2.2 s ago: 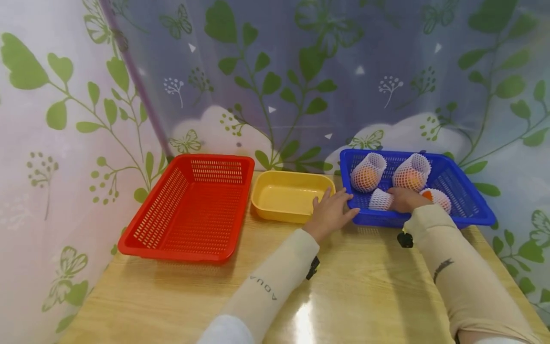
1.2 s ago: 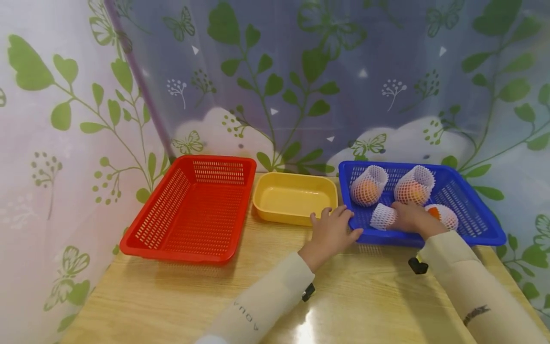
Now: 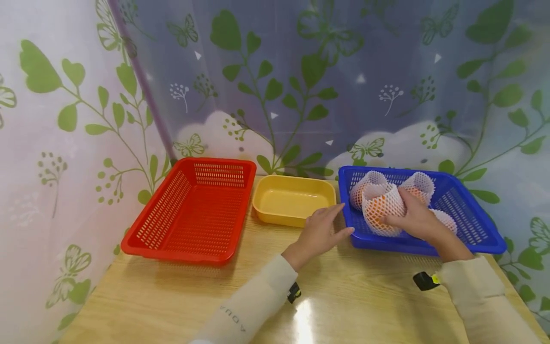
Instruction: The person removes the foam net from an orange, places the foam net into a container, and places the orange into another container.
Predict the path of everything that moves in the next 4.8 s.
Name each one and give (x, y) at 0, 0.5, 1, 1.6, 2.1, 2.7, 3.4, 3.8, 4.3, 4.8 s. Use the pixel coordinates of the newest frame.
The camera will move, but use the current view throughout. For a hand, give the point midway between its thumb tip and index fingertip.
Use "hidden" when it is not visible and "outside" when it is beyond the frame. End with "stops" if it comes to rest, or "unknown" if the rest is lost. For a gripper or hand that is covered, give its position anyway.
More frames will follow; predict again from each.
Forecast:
orange: (382, 214) (355, 213) (330, 220) (315, 240) (308, 259) (308, 262) stops
white foam net: (382, 209) (356, 210) (331, 218) (316, 239) (309, 258) stops
left hand: (345, 213) (335, 198) (319, 208) (306, 229) (302, 246) stops
right hand: (378, 202) (353, 204) (332, 211) (316, 233) (309, 252) stops

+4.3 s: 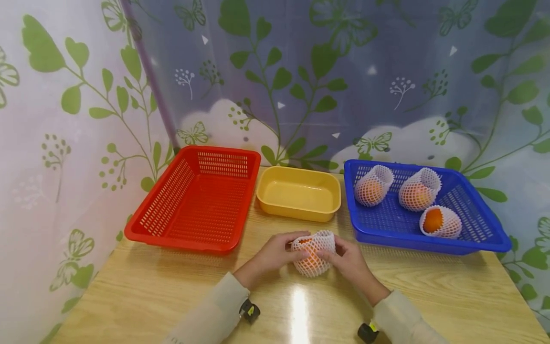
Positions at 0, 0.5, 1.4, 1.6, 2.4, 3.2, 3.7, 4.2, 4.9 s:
white foam net: (313, 254) (312, 253) (314, 250) (314, 250) (315, 249) (317, 247) stops

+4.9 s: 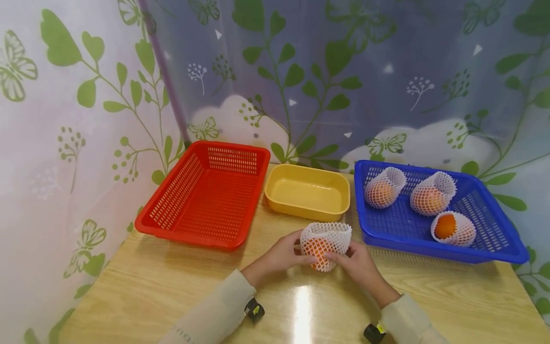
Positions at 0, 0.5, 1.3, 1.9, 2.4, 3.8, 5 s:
white foam net: (326, 245) (326, 244) (328, 242) (329, 239) (332, 236) (334, 208) (326, 183)
right hand: (324, 244) (324, 242) (324, 243) (324, 241) (327, 238) (339, 209) (333, 180)

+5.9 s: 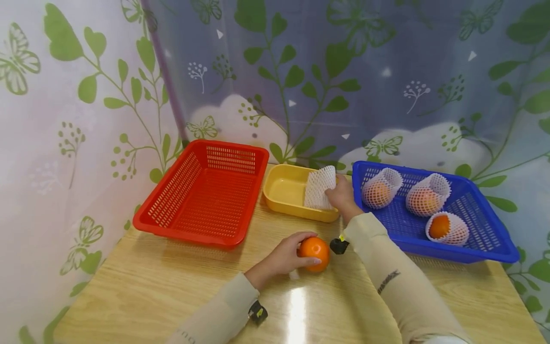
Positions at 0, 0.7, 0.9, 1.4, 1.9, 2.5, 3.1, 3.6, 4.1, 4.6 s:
orange: hidden (314, 254) (315, 254) (313, 258) (310, 268) (298, 275) (274, 286) (256, 275) (240, 238) (206, 138)
right hand: (330, 182) (325, 182) (320, 183) (317, 188) (313, 190) (295, 195) (266, 198) (248, 205) (250, 204) unknown

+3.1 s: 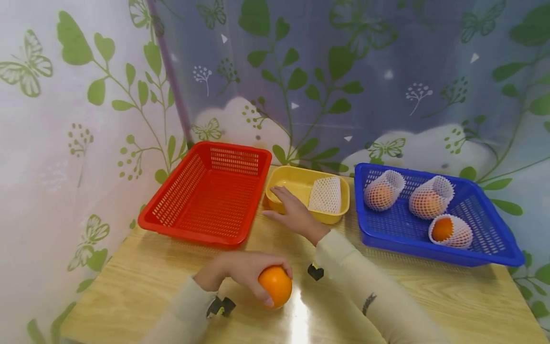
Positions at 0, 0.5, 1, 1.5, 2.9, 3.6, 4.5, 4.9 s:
orange: (274, 286) (256, 273) (241, 236) (211, 138) (216, 169) (216, 176) stops
left hand: (282, 284) (264, 273) (243, 225) (203, 129) (222, 164) (222, 172) (224, 168) (220, 155)
right hand: (268, 199) (250, 205) (252, 205) unknown

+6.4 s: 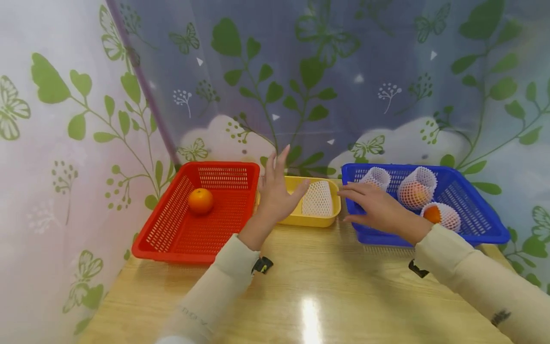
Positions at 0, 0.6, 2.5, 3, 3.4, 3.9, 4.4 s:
orange wrapped in white foam net: (441, 217) (441, 217) hidden hidden (425, 208) (397, 203) (365, 217)
left hand: (298, 164) (340, 185) (362, 221) (362, 221) (362, 221) (356, 213) (346, 195)
right hand: (339, 206) (391, 192) unknown

